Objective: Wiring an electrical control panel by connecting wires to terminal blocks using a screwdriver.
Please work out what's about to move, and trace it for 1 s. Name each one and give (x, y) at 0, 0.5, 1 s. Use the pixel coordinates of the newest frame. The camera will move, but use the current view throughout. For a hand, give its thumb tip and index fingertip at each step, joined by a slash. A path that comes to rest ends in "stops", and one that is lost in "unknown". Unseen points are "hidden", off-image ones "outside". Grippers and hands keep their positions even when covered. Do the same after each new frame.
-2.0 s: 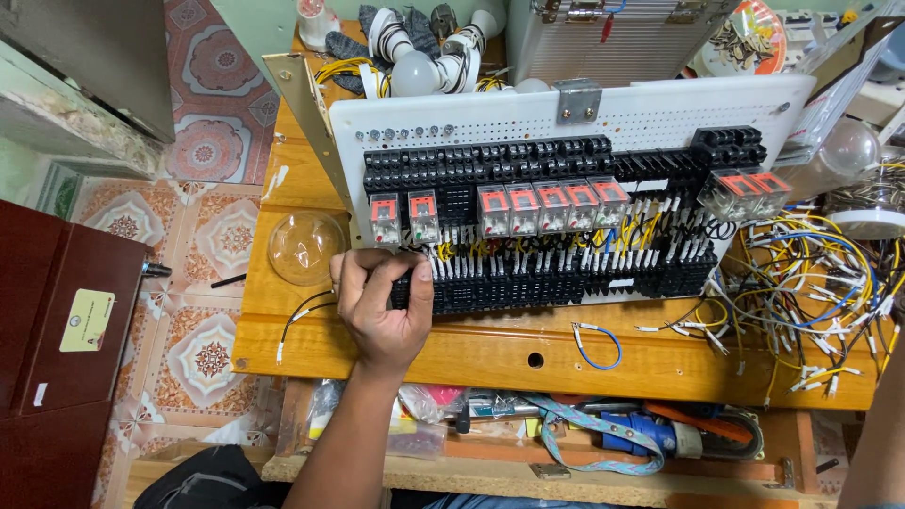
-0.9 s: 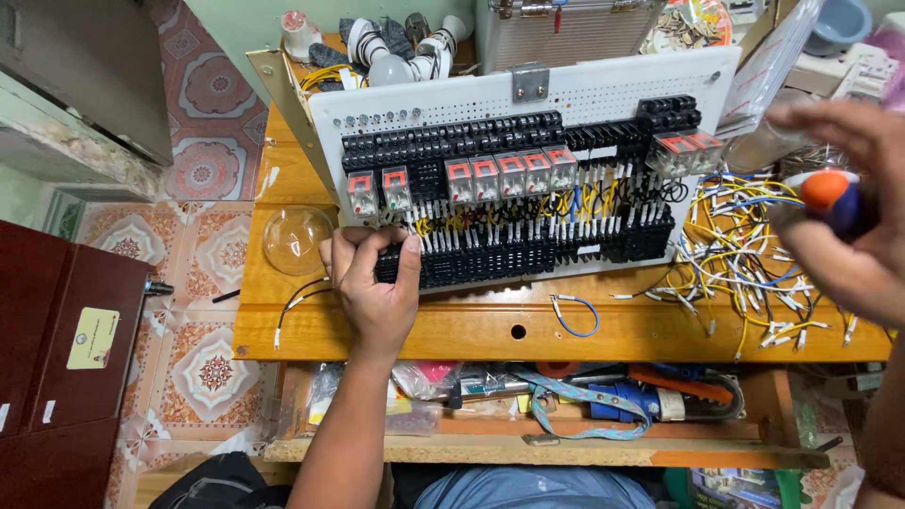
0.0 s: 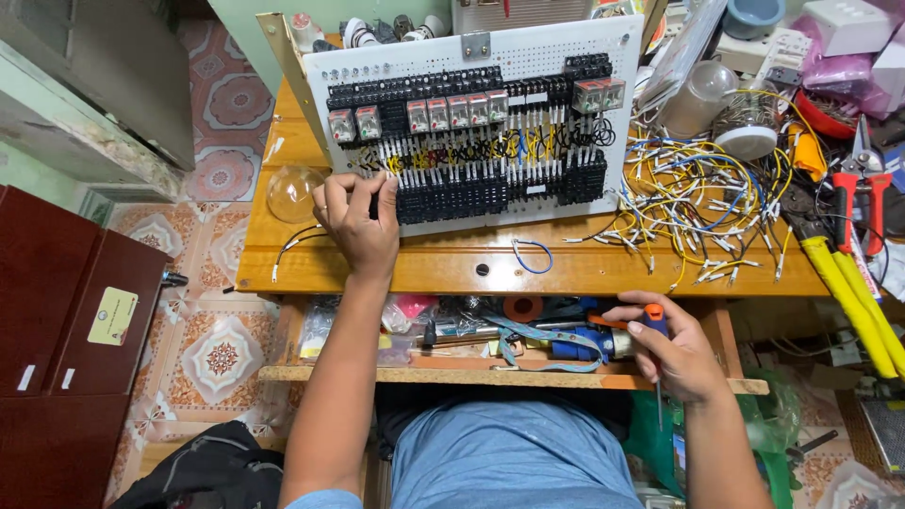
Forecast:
left hand: (389, 177)/(384, 182) (405, 191)/(380, 178) (409, 197)/(382, 178)

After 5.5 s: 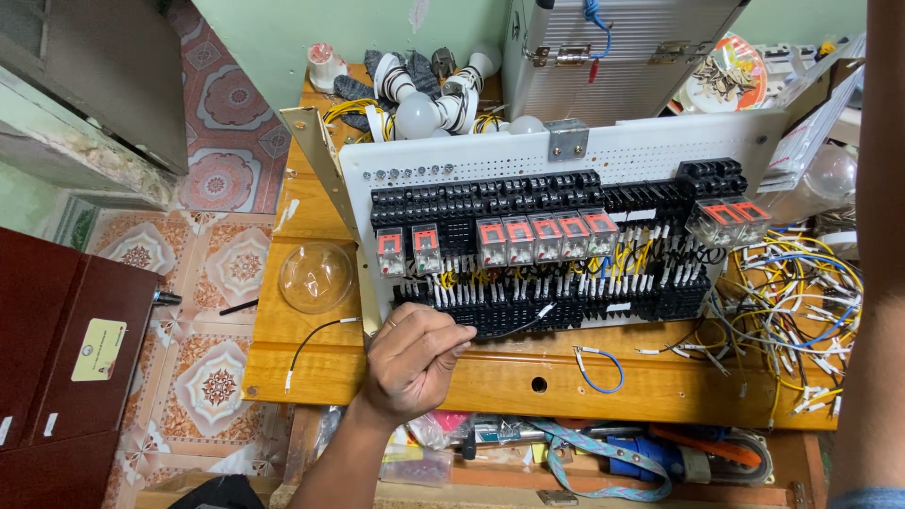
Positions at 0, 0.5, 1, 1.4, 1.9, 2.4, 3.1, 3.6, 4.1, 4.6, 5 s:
orange and blue screwdriver: hidden hidden hidden (728, 424) (670, 396) (650, 419) (663, 410) (660, 403) (658, 405) (659, 414) (655, 420)
short black wire with white ends: (498, 334) (500, 337) (498, 343) (607, 395) (585, 382) (590, 403) (599, 403) (589, 392) (584, 391) (582, 398) (582, 406)
left hand: (462, 336)/(470, 331) (464, 339)/(470, 332) (458, 351)/(468, 344) (572, 399)/(580, 394) (575, 427)/(579, 389) (593, 415)/(597, 400) (593, 415)/(591, 417) (579, 392)/(588, 384) (577, 392)/(583, 378) (572, 391)/(575, 394) (571, 406)/(575, 396)

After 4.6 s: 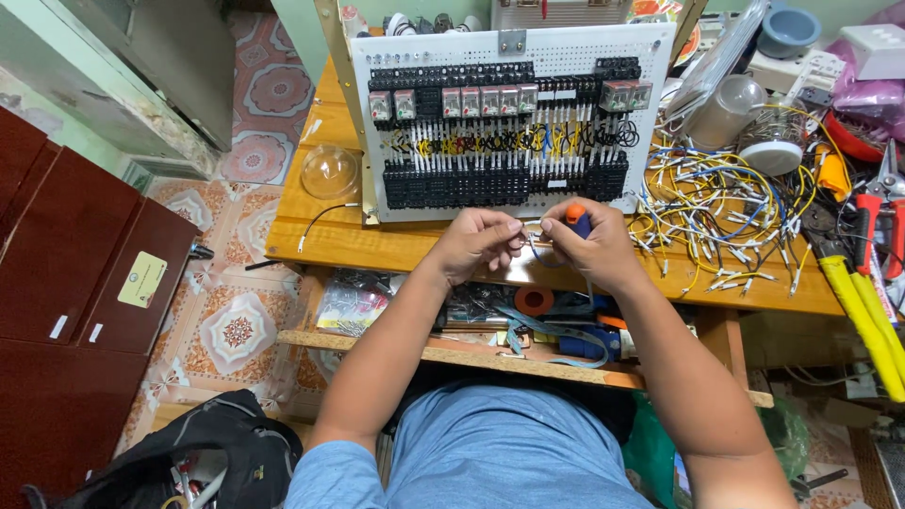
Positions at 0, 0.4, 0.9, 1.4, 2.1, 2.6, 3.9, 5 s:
orange and blue screwdriver: (580, 229) (575, 232) (558, 239) (569, 230) (570, 231) (558, 236) (547, 242) (543, 245)
short black wire with white ends: (526, 226) (525, 231) (522, 226) (526, 224) (441, 170) (373, 158) (394, 141) (395, 140)
left hand: (520, 224)/(524, 232) (518, 233)/(523, 233) (519, 221)/(518, 212) (521, 226)/(522, 219) (458, 179)/(457, 170) (386, 155)/(384, 154) (402, 143)/(396, 147) (401, 139)/(396, 149)
right hand: (541, 221)/(541, 220) (545, 226)/(542, 225) (529, 239)/(530, 231) (540, 227)/(540, 221) (539, 225)/(541, 216) (528, 232)/(532, 224) (519, 241)/(520, 232) (521, 248)/(520, 238)

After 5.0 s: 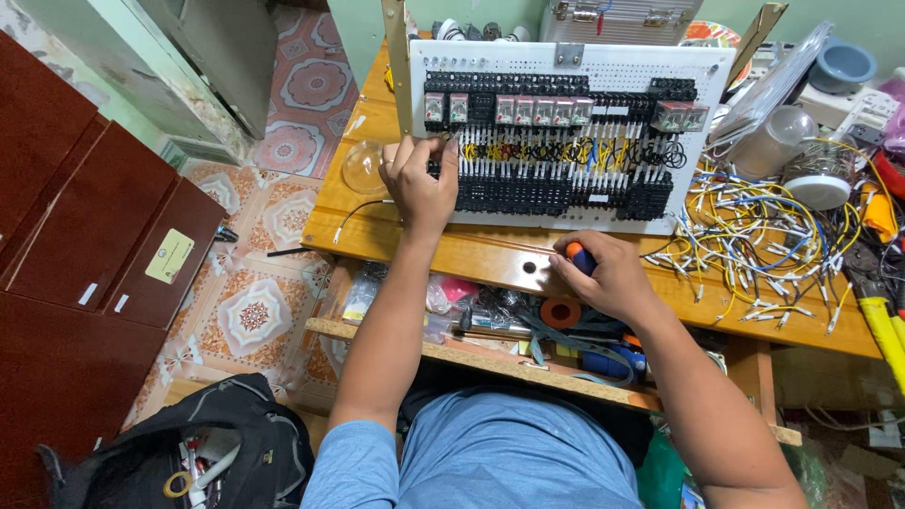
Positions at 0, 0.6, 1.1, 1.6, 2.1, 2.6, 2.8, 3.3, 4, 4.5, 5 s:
orange and blue screwdriver: (581, 259) (581, 261) (580, 262) (579, 263) (578, 262) (579, 263) (578, 262) (576, 263) (574, 262) (600, 242) (496, 156)
right hand: (558, 260)/(558, 250) (557, 261)/(556, 250) (556, 263)/(556, 254) (556, 263)/(555, 253) (555, 263)/(555, 255) (556, 263)/(555, 255) (555, 264)/(554, 254) (553, 265)/(555, 255) (551, 264)/(551, 253) (573, 251)/(566, 233) (490, 172)/(494, 148)

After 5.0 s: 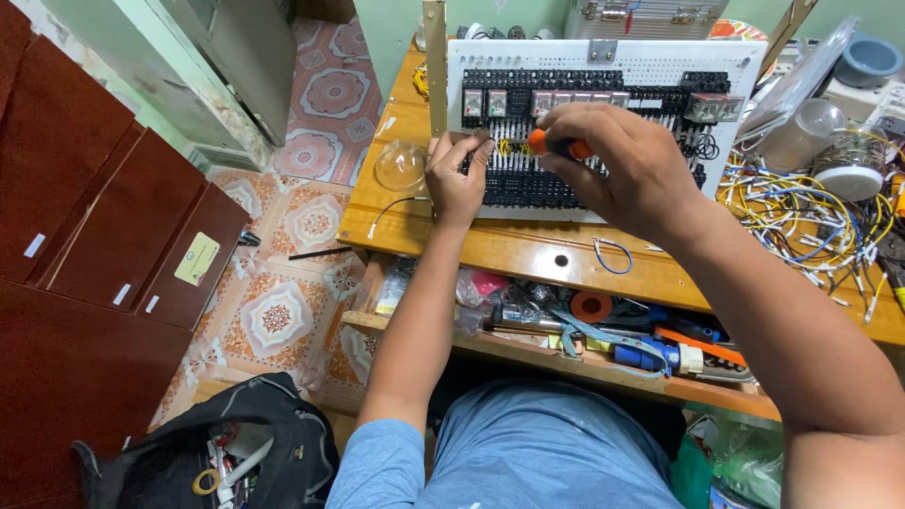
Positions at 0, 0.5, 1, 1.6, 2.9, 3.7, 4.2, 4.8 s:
orange and blue screwdriver: (549, 143) (519, 127) (496, 129) (477, 123) (493, 125) (513, 137) (538, 117) (549, 105)
left hand: (491, 142)/(488, 138) (491, 143)/(489, 134) (487, 142)/(486, 147) (482, 151)/(479, 156) (487, 144)/(483, 135) stops
right hand: (542, 159)/(548, 135) (509, 140)/(515, 116) (496, 146)/(486, 140) (488, 129)/(475, 119) (484, 126)/(515, 115) (501, 135)/(521, 124) (514, 115)/(531, 105) (531, 93)/(541, 96)

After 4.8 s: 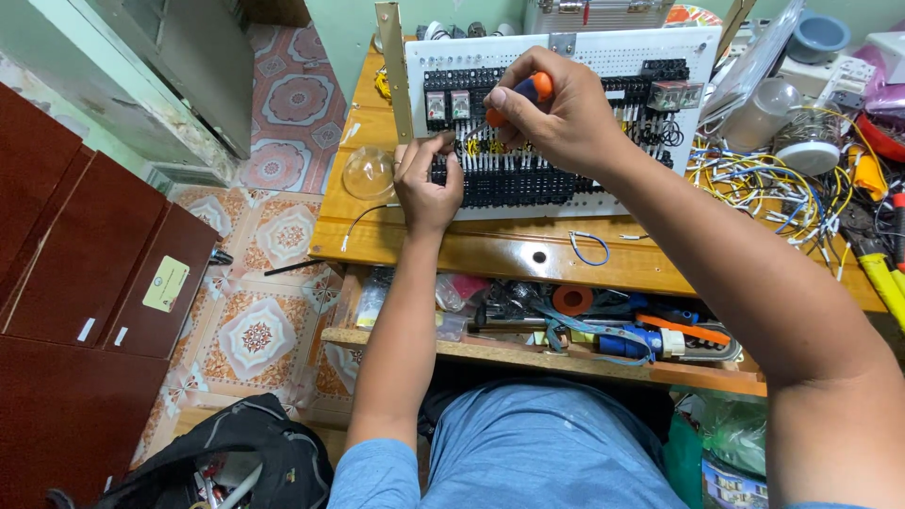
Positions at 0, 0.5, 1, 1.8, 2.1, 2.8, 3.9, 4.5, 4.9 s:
orange and blue screwdriver: (511, 105) (519, 104) (515, 110) (498, 158) (496, 157) (481, 183) (624, 174) (623, 194) (618, 197)
left hand: (448, 156)/(450, 138) (449, 154)/(450, 138) (452, 153)/(448, 139) (456, 158)/(449, 138) (457, 160)/(449, 135) (453, 165)/(454, 141) (440, 155)/(441, 151) (450, 161)/(446, 159) (450, 157)/(443, 158)
right hand: (492, 93)/(502, 96) (516, 75)/(523, 82) (507, 91)/(517, 96) (473, 161)/(472, 149) (470, 162)/(470, 150) (465, 183)/(466, 172) (650, 160)/(654, 164) (655, 180)/(658, 187) (647, 181)/(648, 188)

